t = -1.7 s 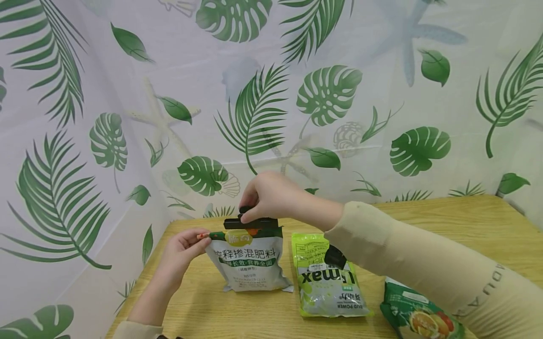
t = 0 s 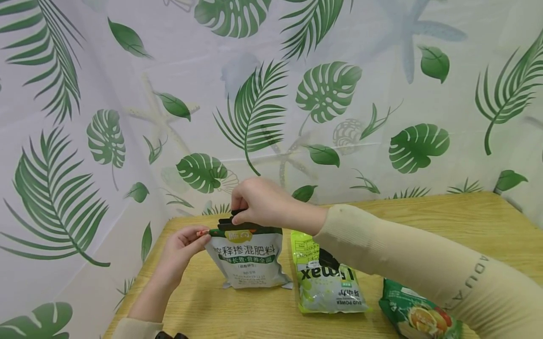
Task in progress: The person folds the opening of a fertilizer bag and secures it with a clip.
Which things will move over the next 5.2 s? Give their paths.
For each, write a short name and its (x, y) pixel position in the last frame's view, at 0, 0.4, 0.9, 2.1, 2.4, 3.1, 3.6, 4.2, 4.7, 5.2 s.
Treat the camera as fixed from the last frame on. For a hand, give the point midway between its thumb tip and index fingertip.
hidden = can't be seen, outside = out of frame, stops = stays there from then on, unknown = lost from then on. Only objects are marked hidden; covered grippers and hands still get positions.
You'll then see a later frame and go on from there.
right hand: (246, 215) (245, 218) (244, 221) (245, 219) (245, 219) (249, 221) (251, 222) (254, 221) (257, 220) (265, 220)

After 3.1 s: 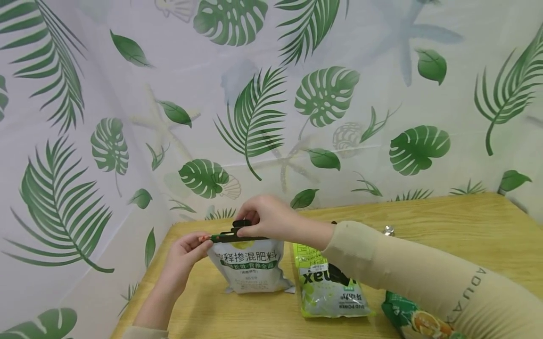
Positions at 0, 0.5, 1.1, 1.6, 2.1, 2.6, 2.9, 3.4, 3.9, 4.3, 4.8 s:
left hand: (228, 234) (228, 234) (228, 234) (228, 234) (228, 234) (228, 237) (229, 237) (234, 242) (236, 245) (243, 253) (244, 250)
right hand: (249, 225) (251, 226) (255, 225) (258, 224) (266, 224) (268, 228) (272, 234) (275, 244) (284, 251) stops

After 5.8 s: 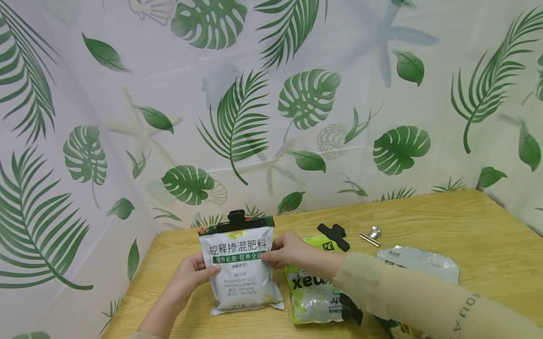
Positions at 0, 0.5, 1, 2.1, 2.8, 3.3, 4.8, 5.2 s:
black plastic bag clip: (238, 223) (238, 226) (240, 232) (241, 242) stops
white fertilizer bag with green stripe: (240, 266) (239, 271) (237, 277) (234, 280) stops
left hand: (234, 256) (232, 259) (231, 261) (230, 265) (229, 266) (228, 267) (215, 264) (214, 260)
right hand: (271, 250) (269, 252) (268, 262) (269, 269) (268, 269) (268, 268) (275, 258) (281, 255)

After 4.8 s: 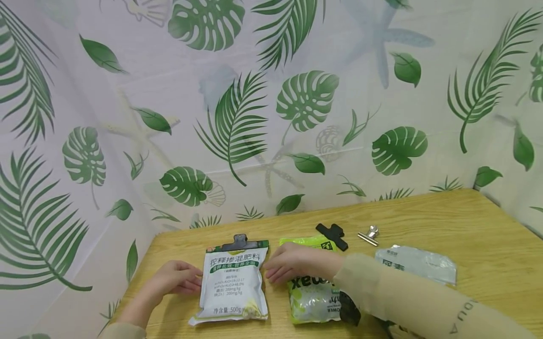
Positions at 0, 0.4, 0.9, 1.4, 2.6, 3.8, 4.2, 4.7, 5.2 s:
left hand: (214, 266) (213, 262) (223, 255) (239, 250) (265, 249) (285, 256) (289, 260) (290, 261) (293, 262)
right hand: (274, 260) (281, 256) (290, 251) (299, 249) (321, 246) (341, 250) (345, 253) stops

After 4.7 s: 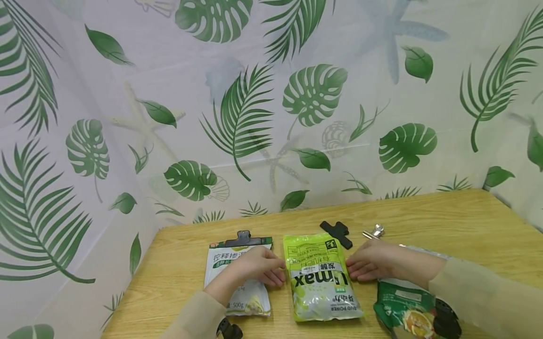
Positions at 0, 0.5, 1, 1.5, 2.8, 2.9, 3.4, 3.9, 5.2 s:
left hand: (294, 258) (297, 259) (297, 255) (297, 254) (298, 252) (298, 252) (298, 251) (297, 251) (294, 245)

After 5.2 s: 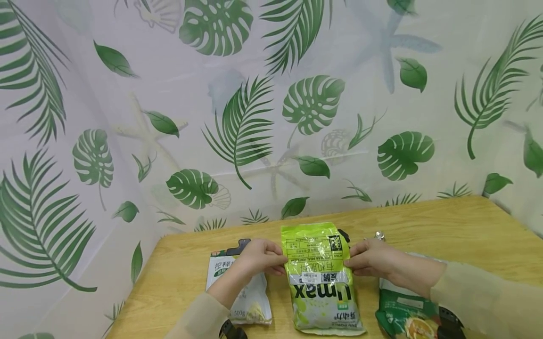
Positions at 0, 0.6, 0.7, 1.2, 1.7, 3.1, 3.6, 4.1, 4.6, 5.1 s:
lime green Umax fertilizer bag: (320, 279) (319, 275) (318, 274) (317, 269) (316, 265) (316, 258) (317, 260) stops
left hand: (294, 252) (294, 249) (294, 248) (293, 247) (291, 244) (290, 245) (290, 249) (292, 250) (293, 235) (293, 234)
right hand: (350, 253) (352, 251) (352, 251) (350, 248) (348, 245) (348, 242) (348, 246) (348, 248) (347, 247) (348, 236)

